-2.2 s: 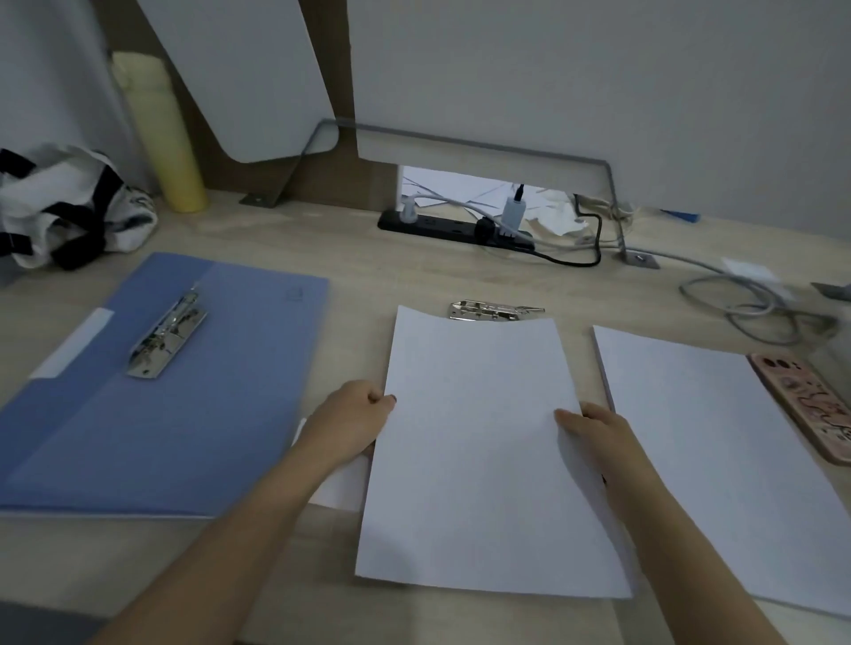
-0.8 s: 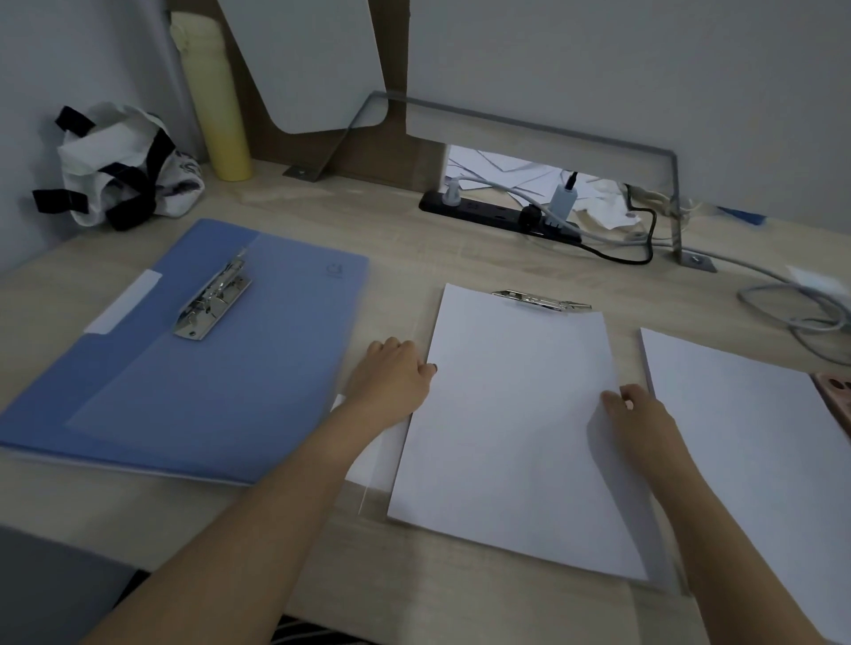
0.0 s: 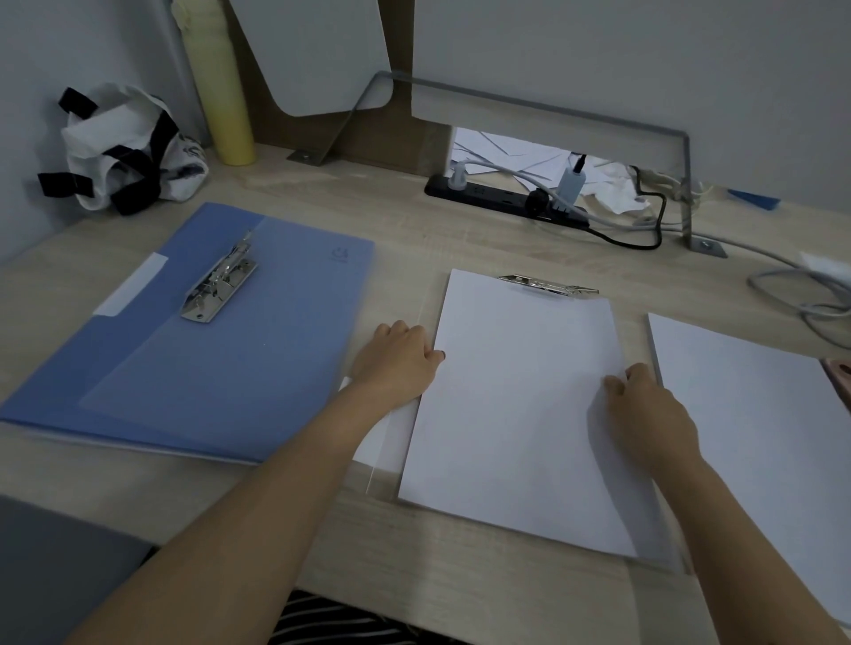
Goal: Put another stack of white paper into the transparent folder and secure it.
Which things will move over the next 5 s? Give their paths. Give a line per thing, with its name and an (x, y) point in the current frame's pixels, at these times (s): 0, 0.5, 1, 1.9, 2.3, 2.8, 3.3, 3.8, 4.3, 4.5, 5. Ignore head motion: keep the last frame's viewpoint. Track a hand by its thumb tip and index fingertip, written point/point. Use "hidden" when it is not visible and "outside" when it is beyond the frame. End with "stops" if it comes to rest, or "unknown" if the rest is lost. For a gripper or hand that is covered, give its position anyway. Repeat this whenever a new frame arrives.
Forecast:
stack of white paper: (765, 446) (765, 446) (765, 446) (765, 446) (765, 446) (765, 446) (765, 446) (699, 460) (695, 462) (697, 461) (725, 439)
left hand: (437, 344)/(422, 356) (447, 352)/(473, 318) (497, 342)/(473, 299) (495, 340)/(474, 292) (500, 338)/(475, 293) (496, 340)/(475, 295) (492, 343)/(477, 301) (714, 453)/(694, 391) (704, 464)/(678, 397) (704, 465)/(679, 400) (727, 430)/(696, 392)
right hand: (616, 373)/(630, 383) (616, 398)/(607, 368) (594, 319)/(583, 308) (516, 296)/(507, 266) (508, 292)/(508, 268) (505, 288)/(504, 276) (606, 329)/(593, 312) outside outside outside outside

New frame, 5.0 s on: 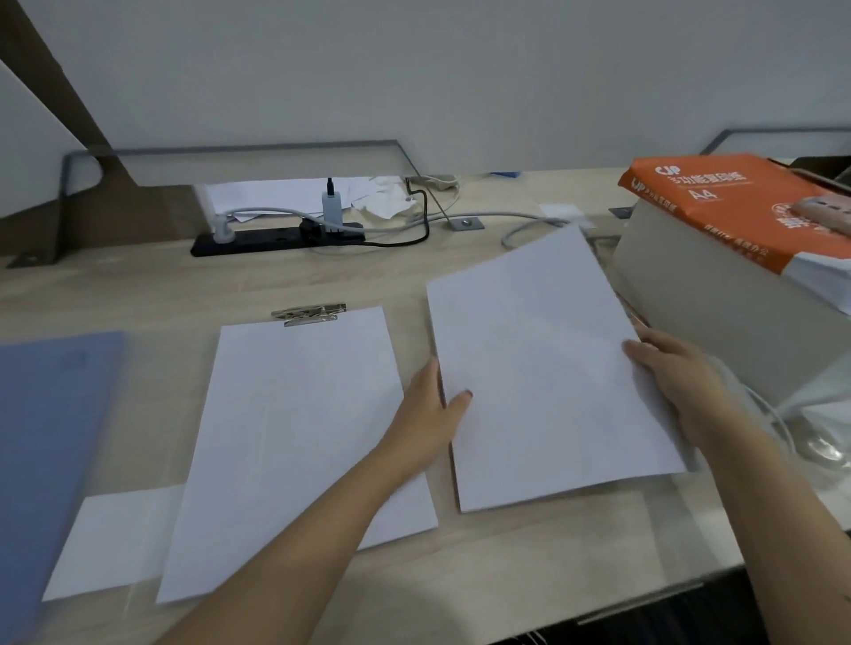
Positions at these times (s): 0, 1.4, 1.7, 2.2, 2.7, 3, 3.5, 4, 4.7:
stack of white paper: (543, 372) (138, 441) (142, 441) (143, 446) (139, 449) (138, 448) (136, 449) (128, 455) (255, 342)
transparent folder with metal clips: (146, 450) (200, 434) (191, 437) (196, 436) (187, 438) (161, 443) (166, 443) (160, 442) (180, 414)
left hand: (471, 383)/(454, 359) outside outside outside outside outside outside outside (128, 363)/(157, 319)
right hand: (623, 344)/(606, 339) (115, 444)/(114, 433) (112, 449)/(116, 432) (117, 450)/(113, 434) (115, 449)/(103, 434) (118, 448)/(109, 434) (122, 449)/(116, 431) (118, 461)/(142, 403) (219, 270)/(157, 307)

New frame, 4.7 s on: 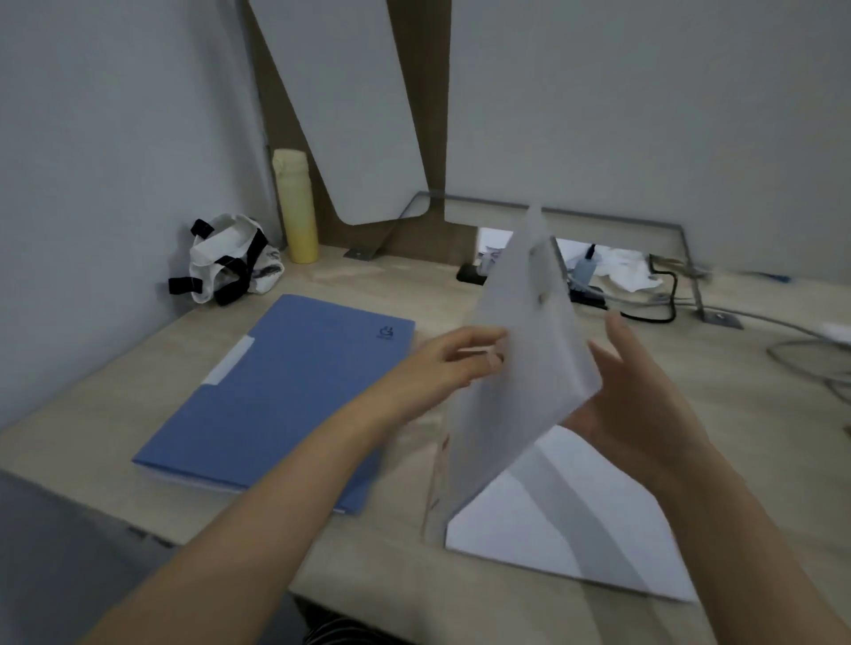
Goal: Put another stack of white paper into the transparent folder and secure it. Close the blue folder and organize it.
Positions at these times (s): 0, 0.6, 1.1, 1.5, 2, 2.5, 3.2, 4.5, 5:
transparent folder with metal clips: (519, 406) (550, 456) (551, 439) (551, 439) (551, 439) (551, 439) (556, 568) (542, 339) (349, 427)
blue folder: (293, 392) (293, 392) (291, 395) (293, 395) (305, 366) (563, 433) (563, 444) (538, 340) (384, 345)
left hand: (500, 356)/(512, 330) (480, 440)/(471, 400) (279, 379)/(252, 351) (249, 372)/(249, 395) (232, 345)/(252, 352) (490, 393)/(484, 396) (488, 382)/(500, 392) (467, 369)/(446, 355) (345, 328)/(346, 348)
right hand: (601, 312)/(526, 323) (641, 478)/(645, 469) (415, 398)/(425, 380) (369, 418)/(376, 397) (403, 358)/(395, 364) (640, 440)/(629, 449) (643, 456)/(639, 448) (617, 405)/(612, 398) (443, 348)/(451, 383)

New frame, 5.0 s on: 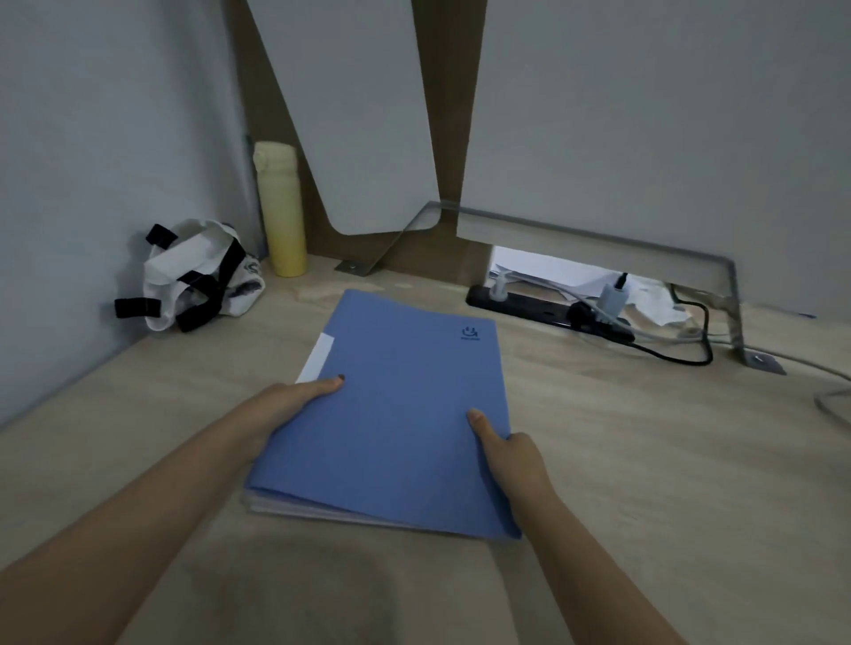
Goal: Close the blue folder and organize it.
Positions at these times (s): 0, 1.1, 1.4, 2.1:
transparent folder with metal clips: (352, 515) (314, 401) stops
blue folder: (402, 410) (340, 323) stops
left hand: (350, 381)/(349, 403) (293, 372)/(268, 316) (297, 375)/(265, 312) (297, 380)/(254, 311)
right hand: (471, 406)/(477, 447) (347, 412)/(374, 349) (349, 406)/(383, 342) (346, 406)/(396, 336)

